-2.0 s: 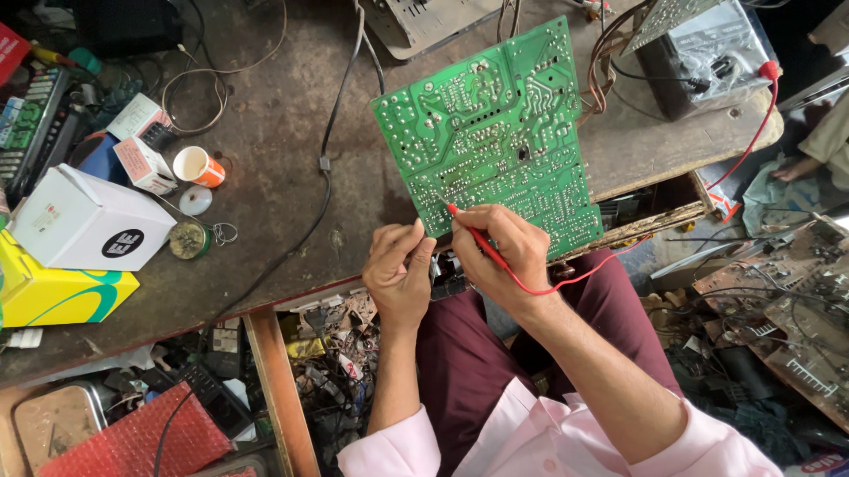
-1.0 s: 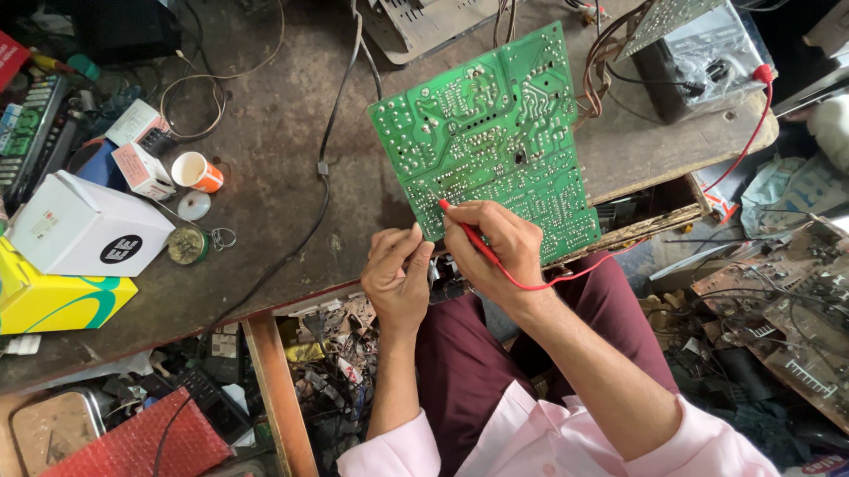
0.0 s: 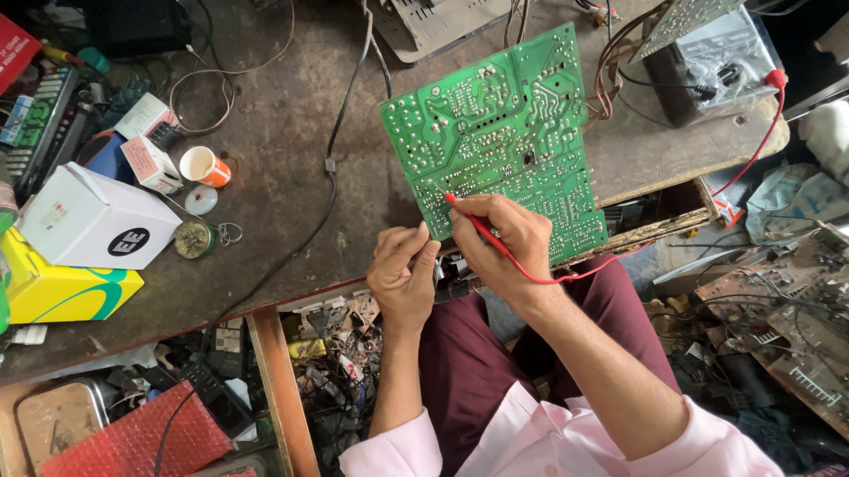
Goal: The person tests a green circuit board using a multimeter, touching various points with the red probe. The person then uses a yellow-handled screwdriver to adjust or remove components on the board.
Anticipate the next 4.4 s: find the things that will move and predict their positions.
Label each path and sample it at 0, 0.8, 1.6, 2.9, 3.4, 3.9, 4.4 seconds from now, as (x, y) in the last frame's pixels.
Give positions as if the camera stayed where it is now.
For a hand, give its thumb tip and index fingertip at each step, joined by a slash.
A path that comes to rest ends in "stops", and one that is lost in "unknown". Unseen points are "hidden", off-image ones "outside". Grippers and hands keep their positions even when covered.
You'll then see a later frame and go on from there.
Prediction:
red multimeter probe: (480, 229) (479, 239) (511, 299) (607, 370) (657, 248) (638, 221) (636, 222)
right hand: (457, 215)/(459, 207) (459, 224)/(462, 220) (489, 288)/(499, 288) (589, 366)/(587, 360) (633, 229)/(642, 225) (617, 200)/(624, 193) (618, 205)/(624, 197)

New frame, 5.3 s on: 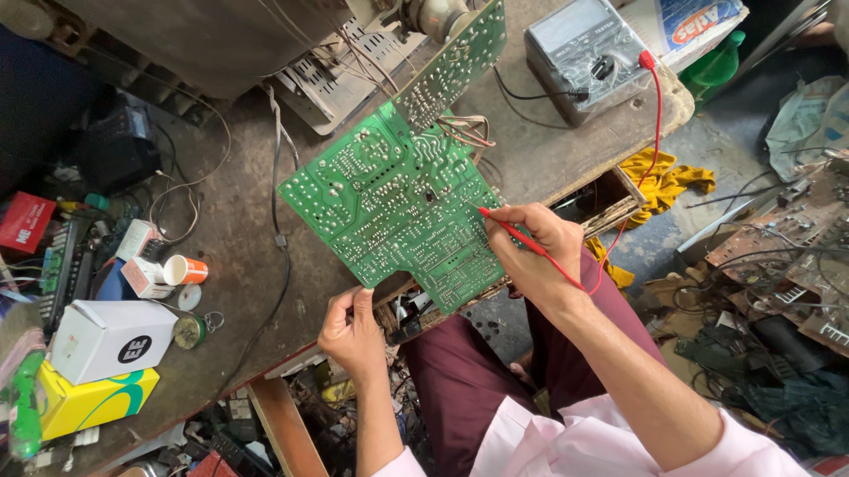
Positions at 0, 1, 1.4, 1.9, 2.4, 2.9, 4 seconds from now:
red multimeter probe: (515, 233) (520, 229) (475, 259) (464, 268) (449, 264) (447, 262) (620, 33)
right hand: (493, 220)/(497, 212) (494, 216)/(498, 209) (457, 248)/(457, 240) (445, 258)/(443, 252) (430, 256)/(426, 249) (430, 258)/(425, 249) (617, 76)/(606, 55)

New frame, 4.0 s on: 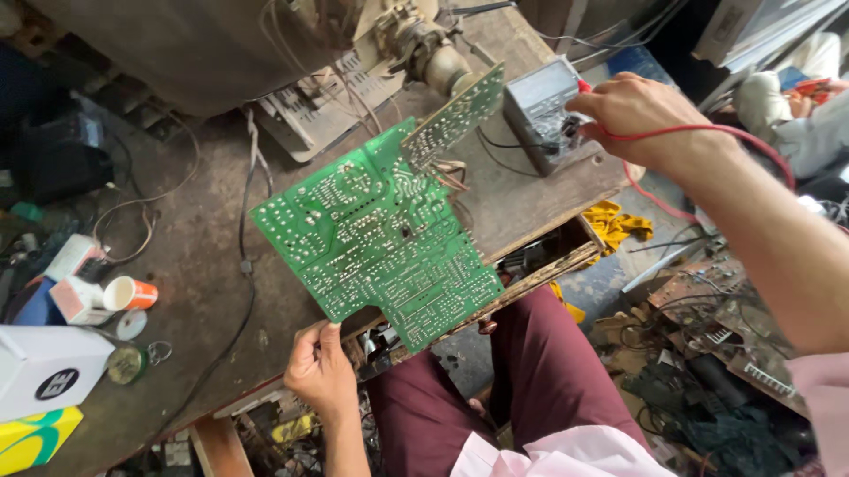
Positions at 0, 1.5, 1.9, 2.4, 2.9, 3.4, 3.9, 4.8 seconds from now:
red multimeter probe: (586, 90) (559, 268) (481, 293) (470, 272) (474, 279) (474, 279) (473, 280) (486, 277)
grey analog multimeter: (553, 114) (551, 133) stops
right hand: (583, 129)/(574, 108) (540, 255)/(520, 241) (464, 289)/(459, 270) (453, 266)/(452, 253) (458, 270)/(456, 259) (458, 270)/(456, 261) (458, 271)/(456, 263) (467, 263)/(468, 256)

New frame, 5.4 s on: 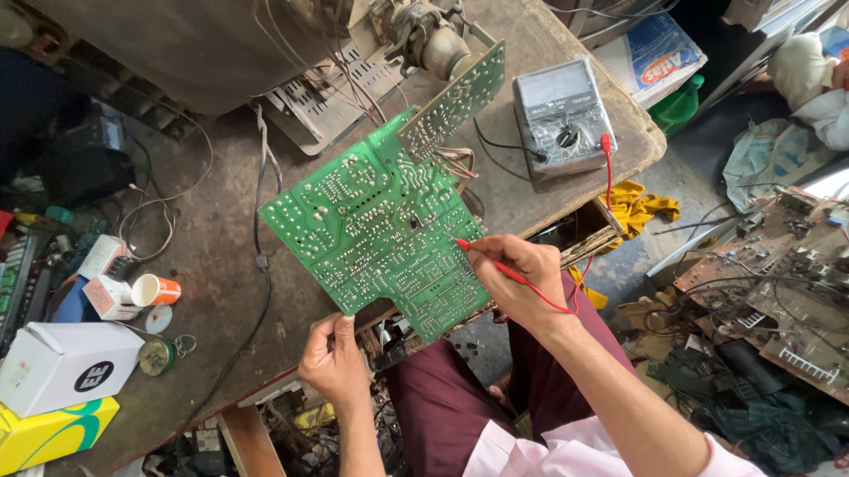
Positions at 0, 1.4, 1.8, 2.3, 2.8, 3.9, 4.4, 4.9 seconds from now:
red multimeter probe: (494, 264) (493, 264) (492, 265) (491, 267) (489, 267) (492, 266) (488, 266) (520, 313)
right hand: (476, 254)/(475, 247) (478, 254)/(476, 248) (474, 257)/(476, 250) (472, 259)/(474, 252) (469, 257)/(471, 252) (471, 253)/(473, 251) (468, 253)/(471, 250) (543, 409)/(554, 415)

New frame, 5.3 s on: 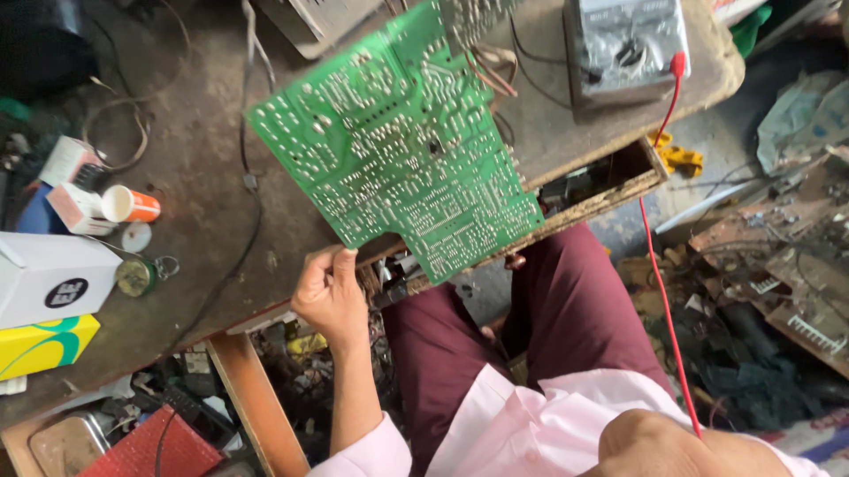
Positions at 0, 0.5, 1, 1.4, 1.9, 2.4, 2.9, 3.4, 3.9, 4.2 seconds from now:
red multimeter probe: (563, 304) (590, 356) (559, 297) (520, 223) (495, 173) (484, 161) (505, 198) (522, 296) (566, 264) (555, 202)
right hand: (536, 426)/(548, 424) (561, 357)/(551, 350) unknown

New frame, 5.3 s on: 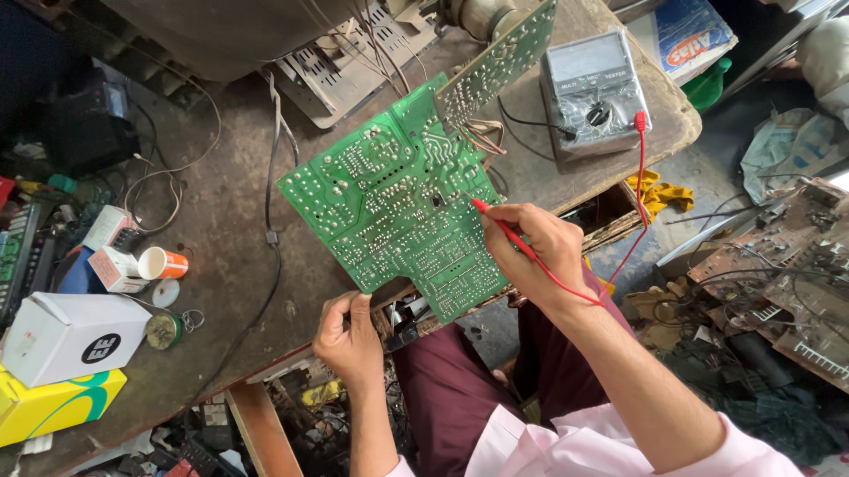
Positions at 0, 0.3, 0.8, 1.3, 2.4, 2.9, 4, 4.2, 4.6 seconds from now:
red multimeter probe: (505, 229) (505, 228) (634, 77) (594, 90) (580, 89) (575, 93) (587, 91) (593, 90) (631, 68)
right hand: (488, 221)/(492, 212) (489, 221)/(493, 209) (601, 106)/(620, 88) (584, 120)/(595, 99) (577, 124)/(585, 92) (594, 122)/(569, 98) (589, 119)/(585, 104) (585, 124)/(589, 106) (589, 93)/(606, 72)

